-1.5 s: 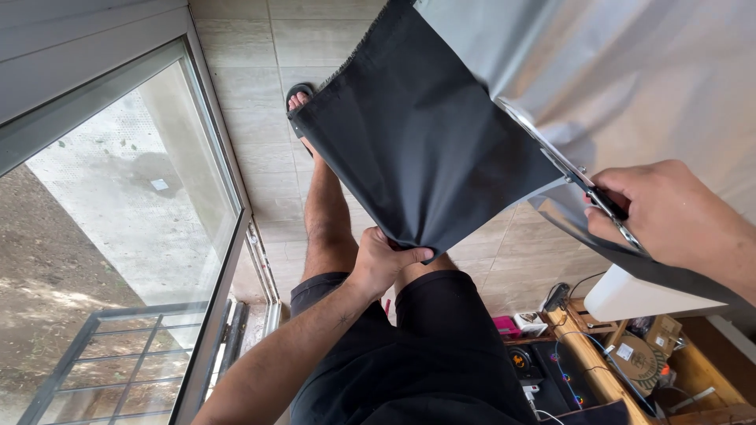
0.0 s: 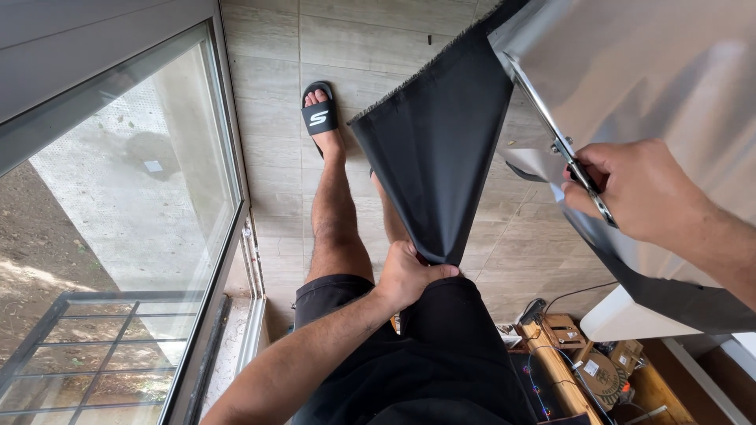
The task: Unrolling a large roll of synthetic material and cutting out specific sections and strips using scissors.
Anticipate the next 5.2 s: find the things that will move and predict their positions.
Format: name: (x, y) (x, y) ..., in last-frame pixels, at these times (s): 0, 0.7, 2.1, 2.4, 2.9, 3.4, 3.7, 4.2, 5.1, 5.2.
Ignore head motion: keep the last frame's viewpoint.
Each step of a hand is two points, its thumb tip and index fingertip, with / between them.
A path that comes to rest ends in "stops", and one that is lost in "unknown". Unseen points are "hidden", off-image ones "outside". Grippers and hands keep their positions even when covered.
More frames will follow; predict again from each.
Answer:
metal scissors: (563, 148) (544, 118) (562, 422) outside outside (648, 379) (614, 338) (612, 351) (600, 350) (598, 353)
black fabric piece: (437, 148) (438, 141) outside outside outside (694, 338) (657, 301) (643, 288) (650, 301) (651, 302)
left hand: (459, 271)/(440, 271) (453, 272)/(429, 272) outside outside outside (718, 298)/(715, 285) (696, 252)/(695, 242) (718, 258)/(710, 245) (728, 250)/(719, 249) (731, 250)/(721, 251)
right hand: (566, 189)/(575, 184) (553, 159)/(556, 161) outside/(536, 387) outside outside (663, 363)/(647, 362) (628, 324)/(614, 326) (628, 347)/(607, 341) (604, 341)/(596, 340) (601, 341)/(595, 343)

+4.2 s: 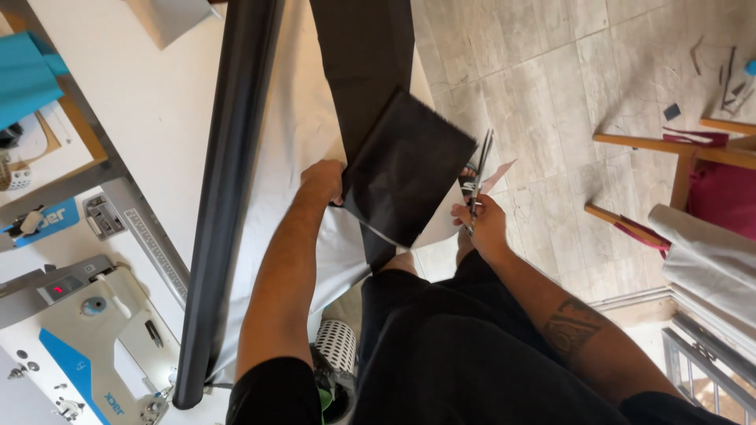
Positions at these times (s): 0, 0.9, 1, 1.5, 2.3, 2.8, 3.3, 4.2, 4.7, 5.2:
metal scissors: (476, 185) (503, 149) (505, 154) (508, 158) (515, 151) (513, 148) (511, 146) (486, 213) (492, 212) (496, 215)
black fabric piece: (408, 168) (410, 175) (411, 173) (399, 175) (414, 163) (414, 160) (414, 158) stops
left hand: (342, 203)/(342, 180) (335, 175)/(341, 161) (334, 168)/(341, 154) (448, 167)/(445, 136) (466, 163)/(449, 124) (468, 160)/(447, 122) (463, 159)/(442, 119) stops
right hand: (453, 202)/(465, 197) (476, 178)/(491, 161) (478, 182)/(492, 167) (479, 182)/(494, 167) (488, 178)/(502, 164) (488, 174)/(499, 160) (490, 171)/(498, 159) (482, 238)/(476, 225) (487, 233)/(488, 223) (492, 235)/(495, 232)

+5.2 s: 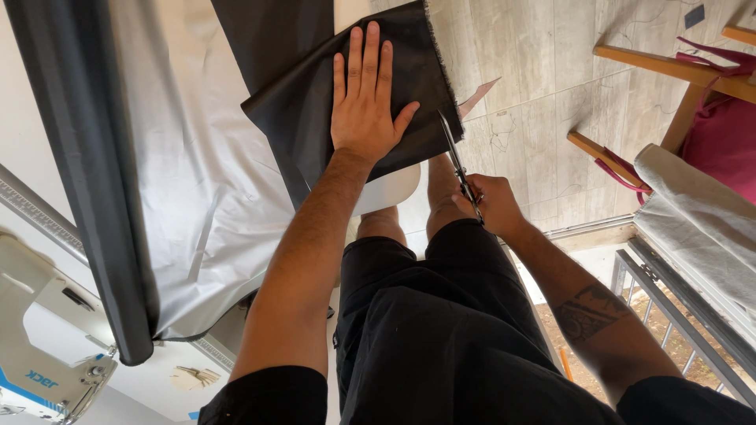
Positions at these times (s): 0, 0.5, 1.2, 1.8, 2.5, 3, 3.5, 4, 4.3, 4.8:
metal scissors: (461, 172) (456, 147) (454, 143) (443, 105) (434, 80) (435, 81) (430, 68) (431, 52) (461, 65) (463, 100)
black fabric piece: (357, 97) (352, 97) (349, 96) (346, 97) (342, 104) (342, 103) (339, 104) (341, 103) (341, 108) (351, 112)
right hand: (454, 198)/(458, 194) (454, 175)/(453, 165) (451, 171)/(452, 164) (444, 140)/(442, 133) (435, 115)/(430, 108) (438, 120)/(436, 120) (434, 106)/(430, 97) (434, 91)/(431, 84) (439, 102)/(443, 89) (432, 130)/(443, 119)

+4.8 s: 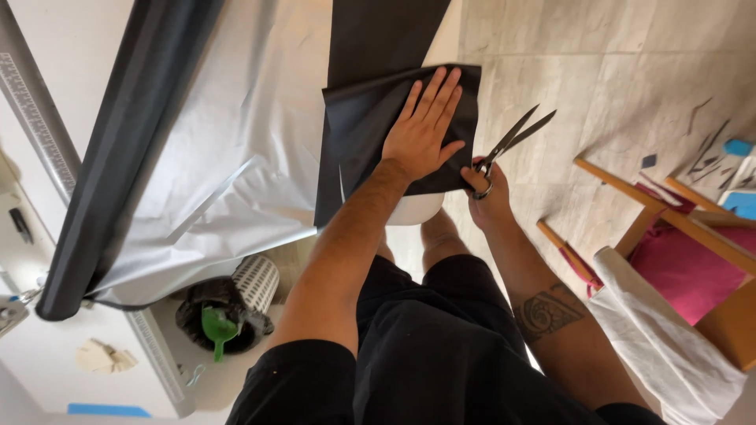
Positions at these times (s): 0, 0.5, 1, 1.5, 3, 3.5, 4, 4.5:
metal scissors: (496, 152) (480, 203) (450, 110) (483, 90) (510, 117) (517, 185) (460, 280) (447, 251)
black fabric piece: (402, 130) (402, 158) (390, 150) (396, 153) (410, 149) (408, 145) (411, 142) (419, 154)
left hand: (466, 141)/(462, 85) (445, 202)/(466, 157) (427, 216)/(461, 182) (425, 198)/(433, 157) (418, 153)/(401, 103) (420, 156)/(403, 105) (418, 155)/(408, 109) (417, 160)/(407, 110)
right hand: (462, 168)/(474, 162) (449, 216)/(460, 213) (420, 121)/(449, 91) (444, 114)/(468, 105) (468, 135)/(492, 127) (495, 204)/(496, 197) (459, 308)/(445, 296) (448, 274)/(432, 263)

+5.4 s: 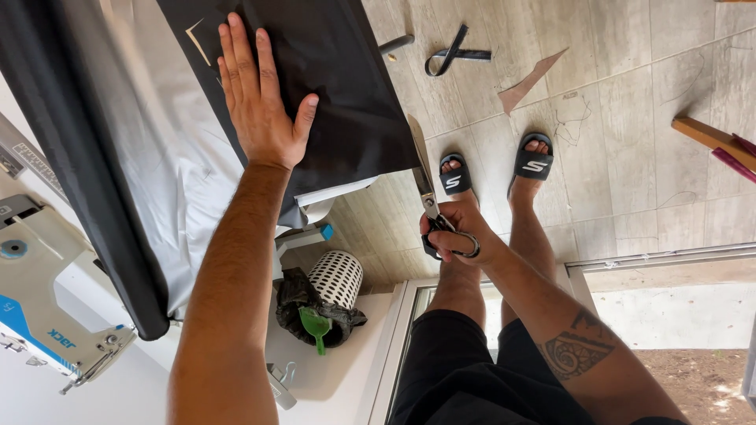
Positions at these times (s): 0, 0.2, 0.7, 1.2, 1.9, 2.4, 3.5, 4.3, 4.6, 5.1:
metal scissors: (430, 205) (429, 197) (421, 172) (419, 147) (404, 115) (390, 80) outside outside stops
black fabric piece: (317, 85) (315, 85) (308, 88) (307, 85) (298, 82) (291, 84) (288, 98) (306, 99) (285, 88) hidden
left hand: (313, 99)/(260, 34) (313, 99)/(259, 35) (312, 98)/(258, 33) (312, 99)/(258, 34) (310, 100)/(256, 36) (312, 100)/(253, 32) (319, 96)/(258, 30) (286, 100)/(227, 39) (251, 135)/(169, 47) unknown
right hand: (429, 236)/(423, 234) (426, 228)/(418, 226) (418, 200)/(408, 198) (417, 185)/(406, 183) (408, 154)/(417, 159) (395, 125)/(404, 130) outside (379, 69)/(399, 63) (378, 38)/(403, 33) unknown

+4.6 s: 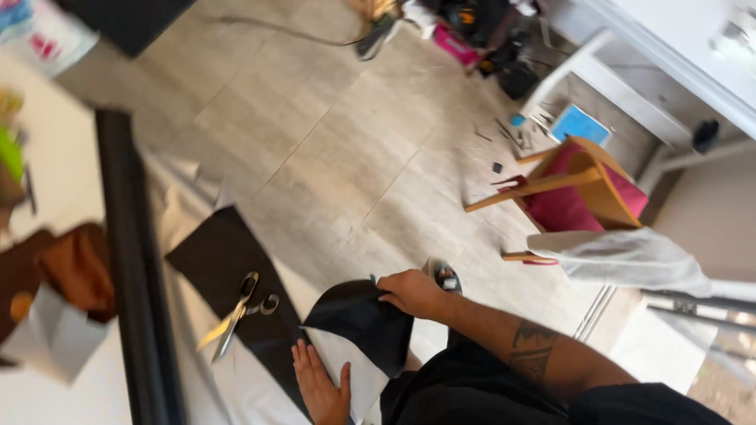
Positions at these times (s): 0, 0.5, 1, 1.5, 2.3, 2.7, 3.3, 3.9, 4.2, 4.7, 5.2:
black fabric piece: (360, 331) (540, 198) (550, 109) (570, 18) outside outside outside outside hidden hidden hidden
left hand: (349, 362)/(311, 343) (505, 191)/(503, 178) (520, 101)/(520, 90) (552, 5)/outside outside/(678, 2) outside outside (428, 125)/(416, 129) (405, 135)/(394, 141) (377, 141)/(372, 152) (310, 116)/(313, 121)
right hand: (380, 299)/(387, 293) (634, 100)/(613, 84) outside outside outside outside outside outside (492, 21)/(481, 16) outside outside

